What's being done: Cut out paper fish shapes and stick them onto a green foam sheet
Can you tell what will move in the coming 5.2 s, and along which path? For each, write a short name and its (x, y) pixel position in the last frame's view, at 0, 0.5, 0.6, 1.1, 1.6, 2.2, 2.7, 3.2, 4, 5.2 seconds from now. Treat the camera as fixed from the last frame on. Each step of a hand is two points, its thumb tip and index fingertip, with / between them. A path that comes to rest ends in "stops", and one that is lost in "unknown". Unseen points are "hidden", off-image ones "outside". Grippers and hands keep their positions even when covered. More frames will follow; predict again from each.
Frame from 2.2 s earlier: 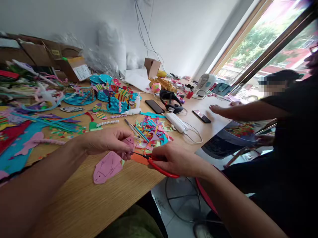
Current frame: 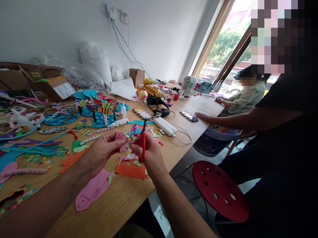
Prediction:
red-handled scissors: (144, 142) (138, 140) (141, 142) (133, 172) (133, 174) (133, 173) (132, 165) (128, 164) (132, 172) (126, 178)
small pink paper fish cutout: (121, 139) (118, 147) (119, 150) (115, 150) (114, 152) (115, 154) (113, 167) (92, 164) hidden (72, 161)
left hand: (131, 139)/(124, 143) (128, 148)/(124, 150) (126, 147)/(121, 149) (124, 146)/(119, 148) (122, 147)/(115, 149) (122, 148)/(117, 149) (122, 170)/(118, 171) (95, 162)/(91, 168) (73, 158)/(75, 159) (94, 177)/(101, 172)
right hand: (129, 145)/(136, 143) (125, 144)/(133, 141) (130, 142)/(136, 145) (121, 166)/(131, 174) (118, 169)/(130, 177) (118, 169)/(131, 177) (113, 176)/(124, 164) (113, 174)/(122, 167) (118, 180)/(126, 176) (118, 186)/(121, 182)

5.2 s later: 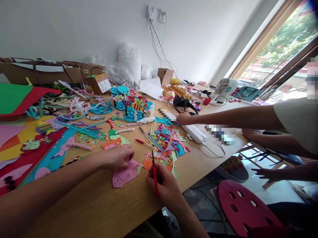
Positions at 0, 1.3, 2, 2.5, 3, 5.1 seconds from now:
red-handled scissors: (155, 174) (152, 150) (157, 133) (150, 146) (157, 137) (149, 162)
larger pink paper with fish outline: (131, 168) (128, 154) (133, 143) (133, 134) (127, 135) (126, 136)
left hand: (125, 164)/(130, 162) (133, 151)/(141, 144) (141, 145)/(139, 146) (140, 138)/(138, 135) (140, 139)/(138, 144) (149, 135)/(143, 149)
right hand: (147, 179)/(149, 177) (137, 156)/(146, 151) (144, 136)/(151, 133) (136, 150)/(145, 145) (142, 142)/(150, 136) (143, 149)/(140, 162)

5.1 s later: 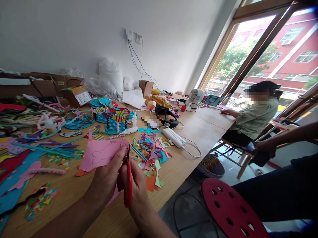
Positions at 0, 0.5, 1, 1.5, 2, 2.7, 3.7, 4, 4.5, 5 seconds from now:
red-handled scissors: (129, 175) (129, 176) (131, 177) (135, 179) (136, 180) (136, 182) (136, 184) stops
larger pink paper with fish outline: (103, 152) (104, 152) (105, 152) (107, 150) (110, 147) (111, 145) (112, 146) stops
right hand: (122, 163)/(120, 178) (123, 164)/(122, 180) (125, 164)/(124, 181) (128, 166)/(127, 182) (129, 169)/(131, 185) (129, 171)/(132, 189) (128, 174)/(132, 190) (127, 177)/(132, 193) stops

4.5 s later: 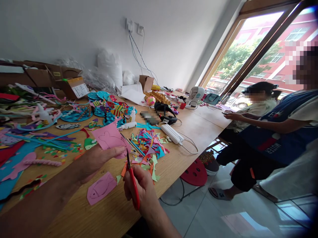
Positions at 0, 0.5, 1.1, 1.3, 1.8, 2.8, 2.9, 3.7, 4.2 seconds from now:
larger pink paper with fish outline: (110, 139) (111, 139) (112, 141) (113, 141) (113, 143) (114, 145) stops
left hand: (127, 145)/(128, 144) (127, 147)/(125, 152) (129, 151)/(131, 150) (128, 151)/(131, 150) (127, 154)/(129, 154) (127, 150)/(128, 151) (127, 151)/(128, 152) (128, 150)/(127, 149) (129, 152)/(127, 153)

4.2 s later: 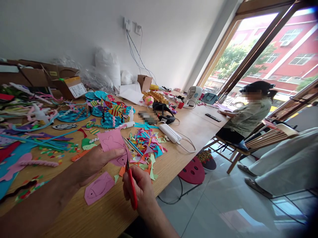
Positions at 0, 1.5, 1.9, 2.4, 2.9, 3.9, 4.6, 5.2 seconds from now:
red-handled scissors: (131, 180) (133, 181) (133, 181) (133, 182) (132, 181) (134, 178) (136, 174) (136, 181)
larger pink paper with fish outline: (113, 145) (116, 148) (116, 148) (116, 150) (116, 151) (121, 148) (130, 137) (126, 144)
left hand: (126, 151)/(125, 152) (129, 152)/(130, 154) (129, 155)/(127, 156) (130, 156)/(129, 156) (129, 158)/(130, 159) (129, 155)/(130, 157) (129, 145)/(123, 150) (128, 147)/(125, 152)
right hand: (122, 170)/(126, 184) (125, 169)/(128, 185) (123, 171)/(127, 185) (123, 173)/(128, 187) (122, 174)/(127, 186) (127, 168)/(129, 182) (129, 164)/(129, 180) (126, 174)/(130, 190)

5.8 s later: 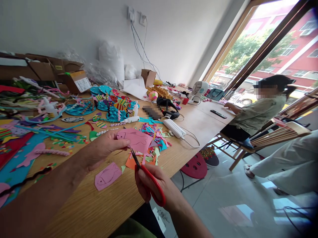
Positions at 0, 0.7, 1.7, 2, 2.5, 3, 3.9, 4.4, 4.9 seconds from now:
larger pink paper with fish outline: (135, 141) (136, 144) (136, 146) (136, 148) (136, 150) (137, 150) (136, 151) (135, 146) (135, 137)
left hand: (134, 143)/(133, 144) (135, 148)/(136, 151) (134, 150)/(137, 150) (134, 153)/(143, 150) (134, 156)/(143, 152) (136, 152)/(140, 151) (137, 153)/(141, 153) (135, 150)/(136, 146) (141, 146)/(131, 147)
right hand: (137, 167)/(141, 185) (137, 168)/(141, 189) (137, 172)/(141, 189) (136, 174)/(142, 191) (135, 175)/(144, 191) (138, 176)/(150, 186) (138, 176)/(150, 187) (137, 174)/(147, 185) (142, 166)/(140, 180)

